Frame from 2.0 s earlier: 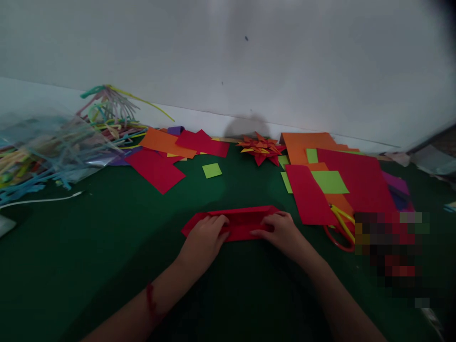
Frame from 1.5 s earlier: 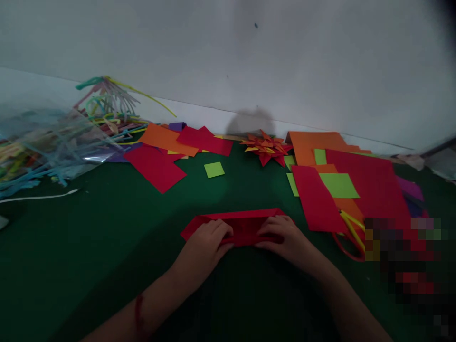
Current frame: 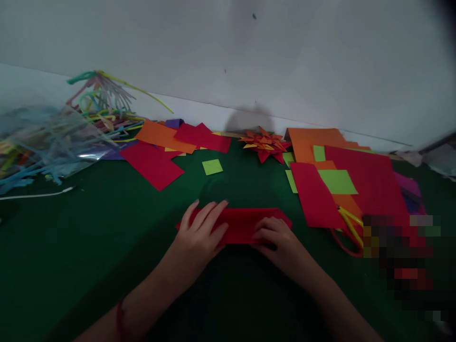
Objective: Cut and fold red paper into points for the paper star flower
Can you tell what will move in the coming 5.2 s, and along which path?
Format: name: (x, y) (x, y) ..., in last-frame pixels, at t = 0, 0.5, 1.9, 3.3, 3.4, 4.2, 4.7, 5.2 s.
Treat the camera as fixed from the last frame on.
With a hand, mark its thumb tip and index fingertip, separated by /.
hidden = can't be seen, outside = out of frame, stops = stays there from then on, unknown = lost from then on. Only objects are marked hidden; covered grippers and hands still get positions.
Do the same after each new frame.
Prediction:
left hand: (222, 238)/(227, 227) (228, 239)/(236, 235) (224, 229)/(224, 229) (226, 231)/(222, 238) (225, 228)/(223, 236) (222, 226)/(219, 228) (224, 245)/(241, 229) (248, 273)/(251, 233)
right hand: (256, 244)/(253, 244) (260, 238)/(254, 238) (255, 229)/(257, 229) (255, 232)/(257, 240) (255, 229)/(258, 239) (254, 225)/(263, 226) stops

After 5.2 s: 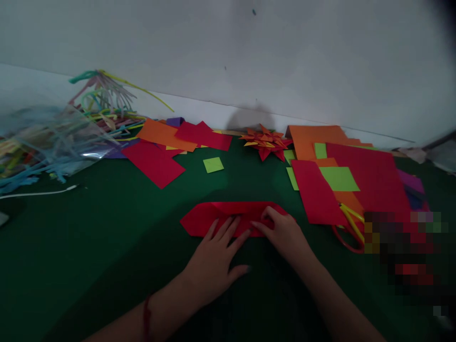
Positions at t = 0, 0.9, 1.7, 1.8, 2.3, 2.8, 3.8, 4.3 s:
right hand: (256, 221)/(264, 223) (256, 221)/(262, 225) (266, 229)/(266, 205) (270, 230)/(270, 206) (286, 211)/(295, 187) (253, 198)/(268, 178) (253, 198)/(269, 178) (264, 198)/(270, 178)

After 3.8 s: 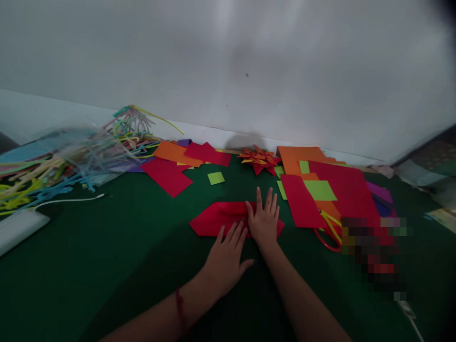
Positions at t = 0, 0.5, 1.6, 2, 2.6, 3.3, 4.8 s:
folded red paper with pointed ends: (237, 219) (237, 221) (239, 221) (235, 219) (235, 220) (239, 219) (246, 228)
left hand: (257, 260)/(249, 230) (256, 263)/(253, 233) (221, 249)/(216, 222) (237, 245)/(234, 223) (246, 250)/(244, 227) (222, 217)/(223, 200) (245, 221)/(239, 209)
right hand: (249, 204)/(261, 188) (257, 203)/(262, 187) (255, 216)/(261, 199) (270, 218)/(260, 221) (251, 220)/(253, 229) (257, 220)/(259, 230) (255, 208)/(250, 206)

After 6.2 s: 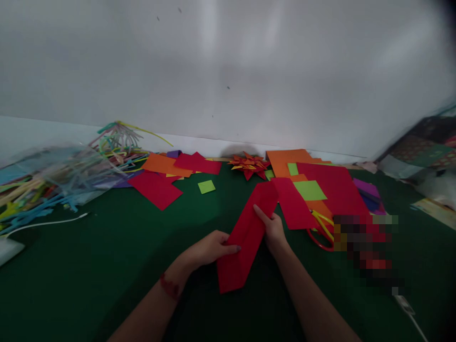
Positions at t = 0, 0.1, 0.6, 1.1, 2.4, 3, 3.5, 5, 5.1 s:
folded red paper with pointed ends: (247, 236) (251, 231) (247, 227) (241, 240) (240, 241) (238, 241) (239, 239) (233, 242) (233, 241)
left hand: (241, 248)/(241, 255) (239, 246)/(238, 258) (242, 244)/(244, 241) (239, 252)/(242, 250) (241, 242)/(246, 234) (231, 221)/(241, 234) (242, 239)/(244, 234) (244, 236)/(244, 241) (243, 234)/(245, 241)
right hand: (257, 207)/(254, 208) (261, 206)/(258, 206) (259, 206)/(255, 205) (250, 210)/(247, 211) (256, 206)/(251, 212) (248, 212)/(247, 214) (249, 212)/(247, 214) (247, 211)/(236, 211) (248, 210)/(237, 210)

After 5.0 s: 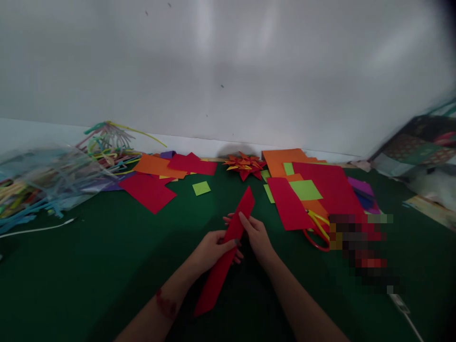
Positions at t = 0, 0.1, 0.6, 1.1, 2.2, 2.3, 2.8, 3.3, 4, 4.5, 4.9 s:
folded red paper with pointed ends: (228, 245) (229, 244) (227, 241) (226, 237) (232, 235) (233, 234) (235, 229) (237, 227) (232, 233) (230, 237) (228, 243)
left hand: (239, 238)/(240, 243) (239, 236)/(240, 243) (237, 234)/(239, 241) (236, 241)/(237, 245) (240, 245)/(240, 248) (240, 244)/(240, 244) (238, 243)/(238, 227) (235, 243)/(235, 218) (239, 247)/(238, 239) (237, 249)/(237, 248) (238, 246)/(238, 258)
right hand: (243, 212)/(231, 212) (244, 212)/(232, 211) (238, 217)/(225, 214) (238, 217)/(226, 212) (247, 209)/(231, 211) (248, 209)/(231, 211) (247, 211)/(235, 210) (244, 213)/(233, 212) (234, 223)/(229, 215) (230, 228)/(225, 220) (233, 225)/(223, 224)

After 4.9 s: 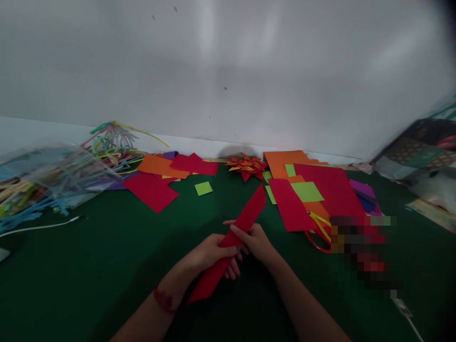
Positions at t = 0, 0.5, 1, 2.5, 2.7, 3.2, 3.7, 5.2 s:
folded red paper with pointed ends: (230, 243) (231, 242) (233, 246) (234, 246) (234, 246) (230, 241) (233, 235) (245, 227)
left hand: (240, 246)/(240, 258) (241, 252)/(242, 255) (242, 246)/(244, 259) (244, 248)/(245, 262) (243, 247)/(246, 255) (241, 242)/(242, 245) (242, 248)/(241, 244) (231, 237)/(238, 266)
right hand: (235, 226)/(226, 225) (234, 226)/(226, 223) (244, 216)/(229, 218) (248, 212)/(237, 214) (246, 212)/(236, 214) (235, 224)/(227, 219) (239, 220)/(232, 216) (258, 209)/(250, 204)

